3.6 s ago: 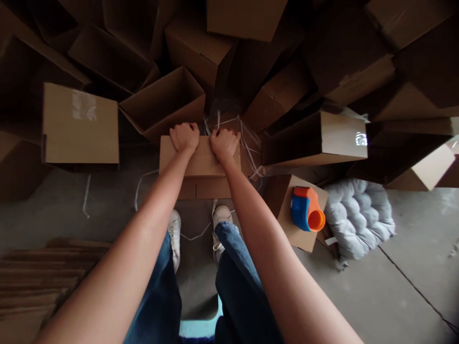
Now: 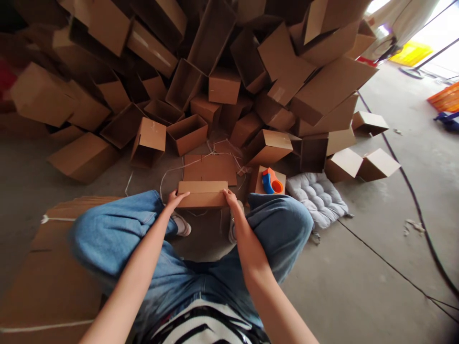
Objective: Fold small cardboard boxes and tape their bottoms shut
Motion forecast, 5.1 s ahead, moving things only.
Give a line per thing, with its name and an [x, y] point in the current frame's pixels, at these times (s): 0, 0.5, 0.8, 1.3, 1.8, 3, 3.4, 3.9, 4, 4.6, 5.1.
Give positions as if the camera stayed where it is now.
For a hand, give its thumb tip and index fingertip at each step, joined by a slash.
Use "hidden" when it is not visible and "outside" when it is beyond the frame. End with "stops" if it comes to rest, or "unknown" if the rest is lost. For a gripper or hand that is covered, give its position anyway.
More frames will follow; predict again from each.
orange and blue tape dispenser: [271, 182] [271, 182] [271, 182] [271, 182] [271, 182] [254, 172] [212, 184] [202, 192] [204, 191] [212, 194] [211, 196]
left hand: [188, 192]/[184, 190] [190, 192]/[187, 189] [191, 193]/[188, 189] [192, 191]/[185, 188] [192, 191]/[183, 188] [192, 192]/[183, 190] [192, 191]/[184, 191] [182, 197]/[182, 194] [180, 199]/[180, 196] [183, 204]/[184, 202] [193, 194]/[197, 197]
right hand: [224, 190]/[222, 190] [227, 193]/[227, 193] [226, 193]/[227, 193] [226, 193]/[228, 196] [226, 193]/[227, 197] [256, 175]/[254, 177] [219, 174]/[220, 186] [212, 182]/[211, 190] [213, 182]/[211, 191] [219, 184]/[224, 191] [218, 186]/[224, 192]

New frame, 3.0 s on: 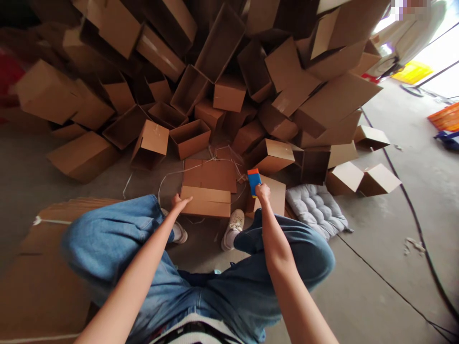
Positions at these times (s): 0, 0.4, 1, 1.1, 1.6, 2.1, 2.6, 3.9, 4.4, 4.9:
orange and blue tape dispenser: [255, 182] [211, 192] [201, 200] [203, 199] [211, 203] [210, 205] [209, 199] hidden [202, 199] [202, 199]
left hand: [190, 198]/[181, 196] [190, 198]/[183, 197] [180, 204]/[180, 200] [178, 206]/[178, 203] [180, 212]/[182, 210] [192, 201]/[195, 204] [187, 208]/[190, 208] [185, 196]/[189, 201] [189, 201]/[188, 201] [189, 202]/[187, 202]
right hand: [256, 185]/[254, 186] [219, 182]/[219, 195] [212, 190]/[210, 198] [213, 190]/[210, 199] [219, 193]/[224, 200] [218, 195]/[223, 201] [216, 187]/[222, 195] unknown

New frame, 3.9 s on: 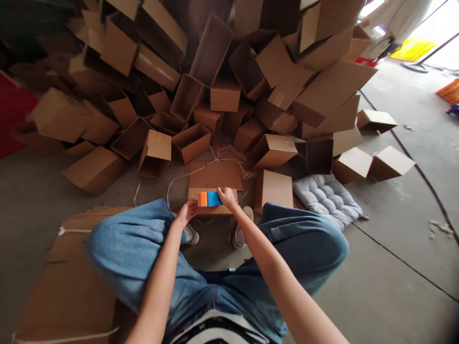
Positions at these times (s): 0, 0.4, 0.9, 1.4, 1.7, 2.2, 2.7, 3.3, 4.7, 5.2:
orange and blue tape dispenser: hidden [210, 198] [210, 198] [208, 199] [208, 198] [206, 200] [203, 199] [220, 191] hidden hidden
left hand: [194, 197]/[198, 201] [197, 201]/[197, 202] [198, 202]/[196, 202] [198, 201]/[195, 201] [198, 201]/[195, 201] [195, 201]/[194, 202] [191, 199]/[192, 201] [187, 190]/[186, 194] [165, 194]/[164, 198] [163, 194]/[163, 197]

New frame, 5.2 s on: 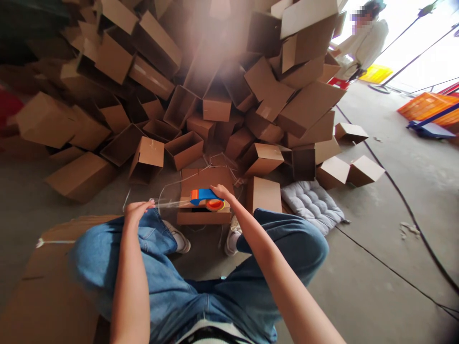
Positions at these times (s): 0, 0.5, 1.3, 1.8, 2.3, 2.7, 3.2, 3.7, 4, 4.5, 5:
orange and blue tape dispenser: hidden [207, 199] [202, 208] [205, 212] [207, 208] [206, 207] [207, 203] [210, 201] stops

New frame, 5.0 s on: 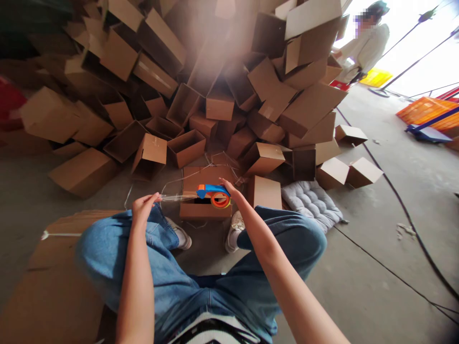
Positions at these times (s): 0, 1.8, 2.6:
left hand: [159, 193]/[160, 194] [161, 199]/[160, 203] [174, 202]/[169, 204]
right hand: [219, 176]/[217, 185] [219, 188]/[219, 198] [221, 190]/[221, 200]

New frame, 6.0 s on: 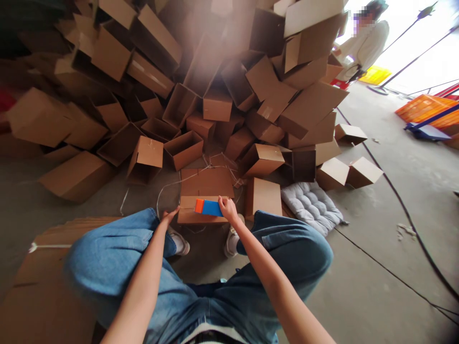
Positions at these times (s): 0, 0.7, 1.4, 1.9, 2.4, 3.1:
right hand: [219, 197]/[220, 209] [219, 196]/[219, 207] [218, 199]/[218, 208] [217, 197]/[218, 208] [209, 200]/[215, 208] [212, 204]/[220, 206]

